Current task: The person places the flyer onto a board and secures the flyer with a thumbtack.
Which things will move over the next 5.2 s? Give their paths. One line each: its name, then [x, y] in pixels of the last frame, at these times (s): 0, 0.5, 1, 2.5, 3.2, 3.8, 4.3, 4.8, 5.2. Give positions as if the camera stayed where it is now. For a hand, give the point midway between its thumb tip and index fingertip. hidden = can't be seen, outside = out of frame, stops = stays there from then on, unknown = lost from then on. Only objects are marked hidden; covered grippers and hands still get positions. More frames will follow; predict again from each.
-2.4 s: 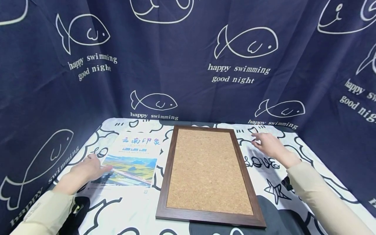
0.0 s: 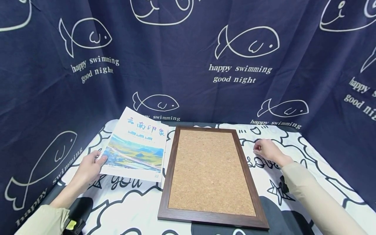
landscape picture flyer: [137, 147] [149, 141] [167, 140] [200, 154] [209, 165] stops
small thumbtack: [256, 149] [256, 149] [256, 149] [256, 149] [256, 149] [256, 148] [253, 141] [229, 130] [216, 130]
left hand: [108, 157] [121, 151] [140, 150] [179, 160] [190, 167] [191, 169] [182, 168] [196, 178] unknown
right hand: [258, 151] [259, 151] [259, 152] [259, 151] [259, 151] [259, 151] [256, 144] [233, 133] [219, 134]

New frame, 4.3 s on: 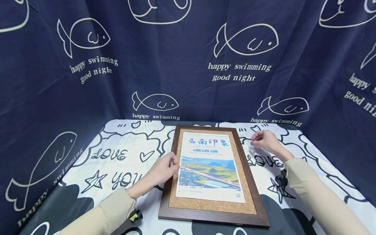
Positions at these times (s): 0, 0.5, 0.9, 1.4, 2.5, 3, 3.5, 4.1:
small thumbtack: [253, 139] [229, 129] [215, 129] [206, 133] [205, 135] stops
left hand: [182, 167] [196, 177] unknown
right hand: [256, 142] [233, 132] [219, 133] [211, 134] stops

